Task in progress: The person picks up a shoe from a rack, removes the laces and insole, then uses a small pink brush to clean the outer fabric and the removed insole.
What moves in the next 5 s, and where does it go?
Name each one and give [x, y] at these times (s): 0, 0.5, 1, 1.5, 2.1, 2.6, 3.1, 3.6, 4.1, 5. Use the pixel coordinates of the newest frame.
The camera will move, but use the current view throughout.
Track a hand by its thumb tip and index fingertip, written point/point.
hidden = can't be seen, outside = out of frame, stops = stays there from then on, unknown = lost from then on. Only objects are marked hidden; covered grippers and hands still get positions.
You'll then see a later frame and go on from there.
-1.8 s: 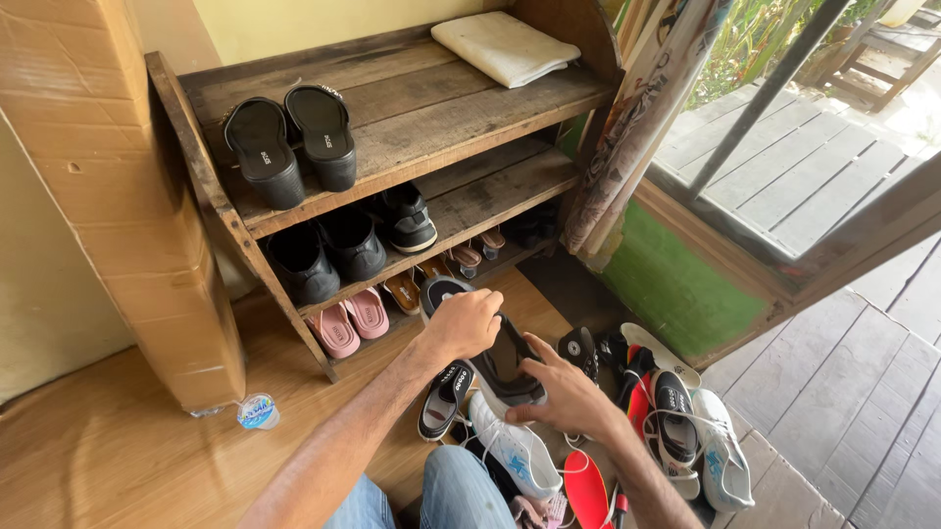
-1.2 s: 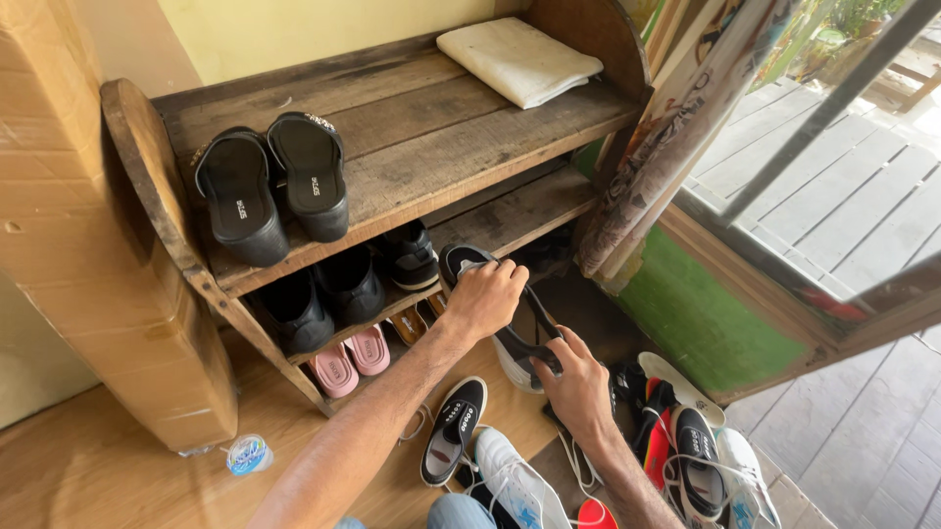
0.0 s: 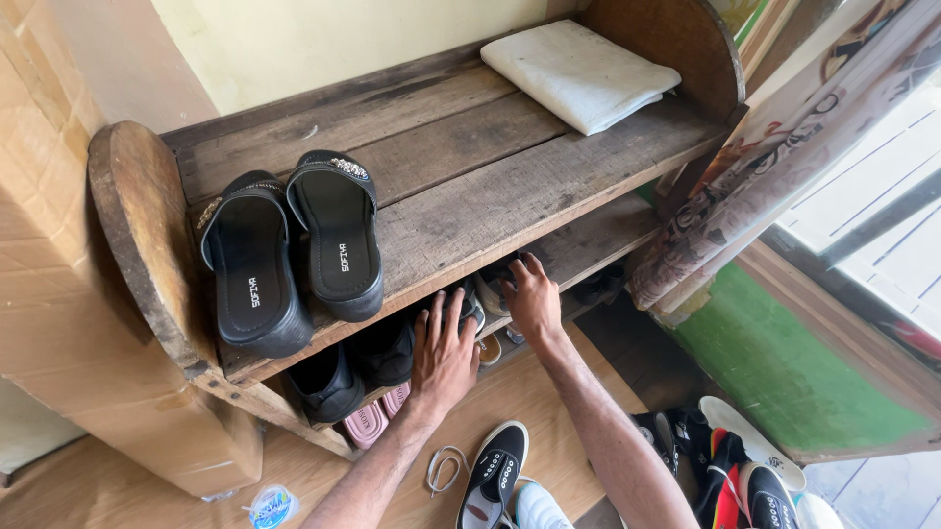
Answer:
left hand: [475, 346]/[468, 325] [476, 349]/[467, 326] [482, 384]/[476, 354] [490, 462]/[484, 433] outside outside outside outside outside outside
right hand: [502, 281]/[513, 263] [507, 286]/[520, 255] [519, 333]/[529, 298] [542, 418]/[556, 382] outside outside outside outside outside outside

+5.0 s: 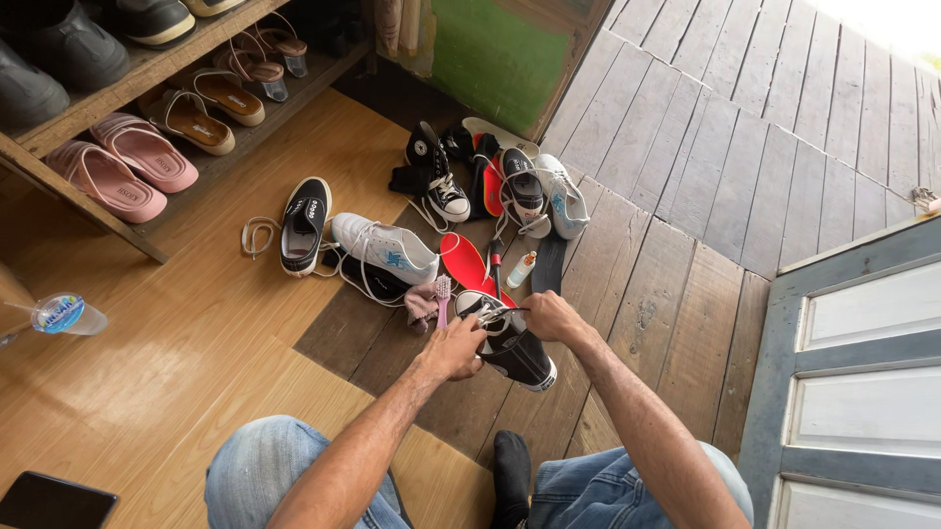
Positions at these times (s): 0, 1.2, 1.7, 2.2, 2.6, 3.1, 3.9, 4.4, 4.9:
black high-top sneaker with white laces: [504, 339] [466, 260] [449, 285] [469, 288] [483, 300] [486, 296] [456, 219] [440, 191] [429, 174]
black brush with red band: [496, 266] [496, 266] [496, 266] [496, 266] [496, 266] [496, 266] [496, 266] [494, 263] [490, 227]
left hand: [477, 363]/[477, 348] [474, 285]/[470, 282] [452, 315]/[447, 318] [446, 289]/[452, 300] [460, 302]/[456, 313] [469, 305]/[465, 310] [426, 251]/[427, 246] [412, 241]/[416, 240] [402, 220]/[405, 223]
right hand: [528, 314]/[524, 317] [503, 255]/[501, 248] [474, 293]/[474, 286] [504, 295]/[511, 298] [508, 318]/[515, 321] [518, 326]/[513, 326] [492, 264]/[487, 269] [487, 306]/[500, 289] [497, 251]/[502, 237]

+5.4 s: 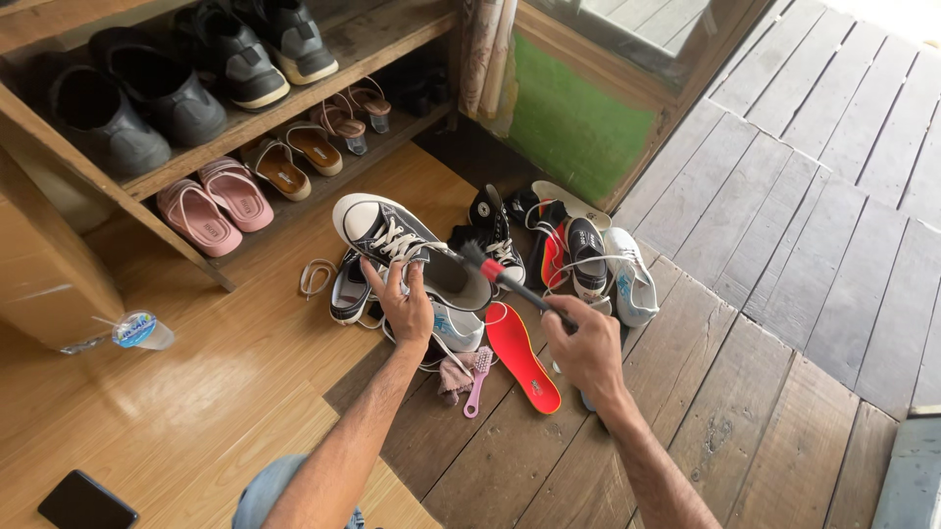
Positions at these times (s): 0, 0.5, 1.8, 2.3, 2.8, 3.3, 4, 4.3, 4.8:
black high-top sneaker with white laces: [409, 251] [397, 251] [439, 239] [417, 235] [414, 228] [431, 235] [464, 262] [467, 280] [472, 308]
black brush with red band: [513, 285] [479, 314] [473, 285] [474, 281] [479, 287] [483, 295] hidden hidden hidden
left hand: [414, 263]/[416, 259] [401, 261]/[405, 260] [436, 263]/[446, 263] [417, 257]/[428, 261] [418, 250]/[429, 252] [434, 263]/[442, 257] [454, 272]/[451, 262] [469, 292]/[471, 267] [440, 267]/[439, 277]
right hand: [552, 314]/[550, 299] [502, 334]/[505, 319] [475, 307]/[474, 280] [485, 311]/[483, 284] [490, 308]/[500, 302] [495, 320]/[493, 281] [512, 312]/[509, 284] [510, 325]/[507, 295] [514, 338]/[508, 315]

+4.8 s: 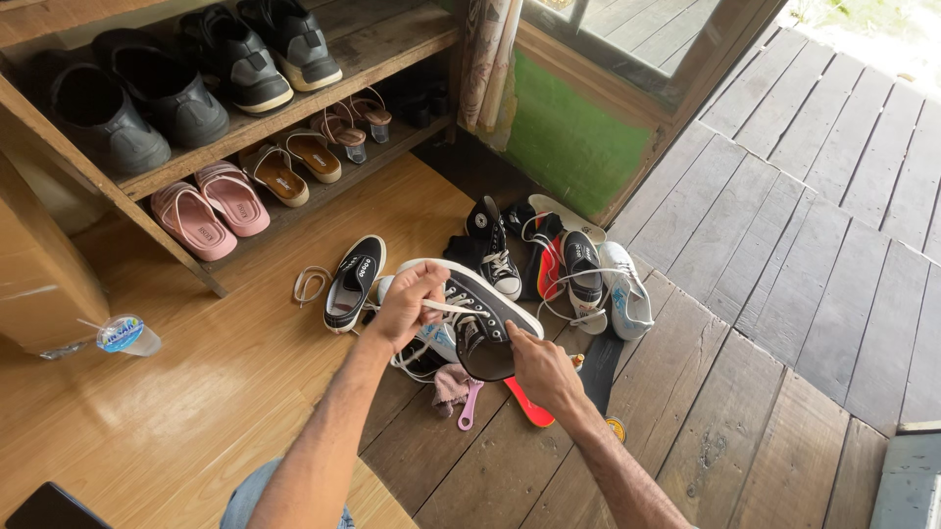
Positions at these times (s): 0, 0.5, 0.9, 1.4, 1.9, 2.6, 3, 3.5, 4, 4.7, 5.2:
black high-top sneaker with white laces: [473, 314] [470, 299] [447, 307] [404, 303] [434, 302] [449, 306] [459, 302] [511, 310] [569, 342] [612, 378] [630, 380]
black brush with red band: hidden hidden [521, 347] [514, 358] [522, 366] [515, 373] [510, 400] stops
left hand: [443, 273]/[441, 283] [462, 312]/[443, 305] [428, 289]/[431, 284] [374, 277]/[345, 274] [421, 277]/[389, 272] [436, 281]/[403, 278] [442, 278]/[414, 275] [487, 281]/[482, 272] [540, 310]/[552, 336] [625, 355]/[616, 346] [612, 325]/[614, 318]
right hand: [515, 345]/[509, 322] [525, 342]/[518, 314] [517, 354]/[511, 324] [539, 377]/[535, 370] [517, 375]/[526, 374] [517, 375]/[522, 374] [528, 315]/[528, 315] [575, 329]/[568, 309] [627, 344]/[628, 334] [651, 355]/[649, 351] [673, 353]/[669, 346]

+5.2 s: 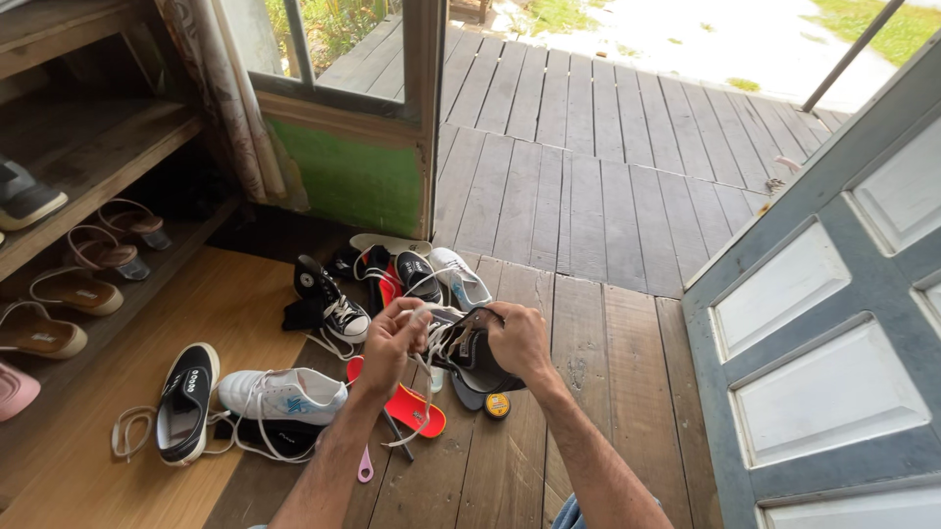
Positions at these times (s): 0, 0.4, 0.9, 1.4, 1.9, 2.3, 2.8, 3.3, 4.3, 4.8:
black high-top sneaker with white laces: [462, 350] [459, 358] [457, 342] [463, 341] [459, 332] [450, 334] [462, 305] [438, 311] [446, 333] [452, 329]
left hand: [428, 312]/[429, 305] [449, 325]/[435, 311] [446, 344]/[441, 346] [443, 326]/[448, 338] [429, 322]/[407, 332] [422, 331]/[407, 334] [407, 318]/[404, 356] [434, 322]/[432, 327] [445, 347]/[439, 357] [430, 331]/[446, 326]
right hand: [482, 311]/[479, 307] [471, 318]/[470, 316] [486, 305]/[484, 305] [483, 304]/[483, 300] [489, 299]/[489, 296] [480, 302]/[480, 297] [507, 282]/[508, 278] [490, 288]/[492, 279] stops

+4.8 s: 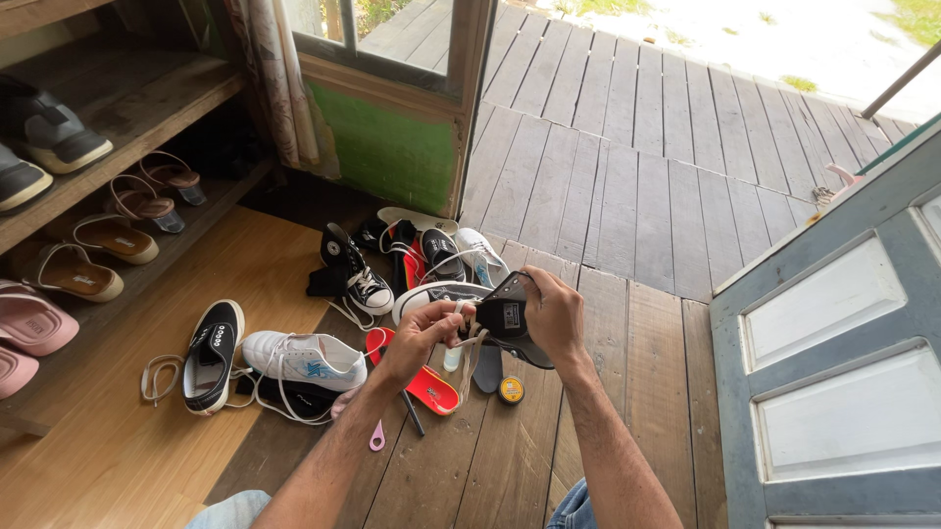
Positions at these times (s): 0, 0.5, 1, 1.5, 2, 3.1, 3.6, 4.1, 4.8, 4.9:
black high-top sneaker with white laces: [478, 317] [484, 317] [481, 320] [485, 306] [485, 303] [448, 333] [454, 332] [460, 325] [445, 352] [439, 356]
left hand: [456, 317]/[472, 314] [450, 321]/[459, 333] [437, 339]/[433, 338] [392, 282]/[393, 296] [445, 358]/[436, 363] [433, 328]/[433, 322] [440, 328]/[430, 322] [431, 324]/[427, 322] [436, 330]/[426, 335] [432, 334]/[418, 344]
right hand: [521, 278]/[521, 271] [524, 279]/[524, 272] [520, 284]/[522, 277] [530, 277]/[532, 271] [532, 275]/[535, 268] [483, 299]/[480, 287] [479, 300]/[480, 289] [489, 288]/[488, 278] [471, 310]/[465, 300] [466, 313]/[461, 301]

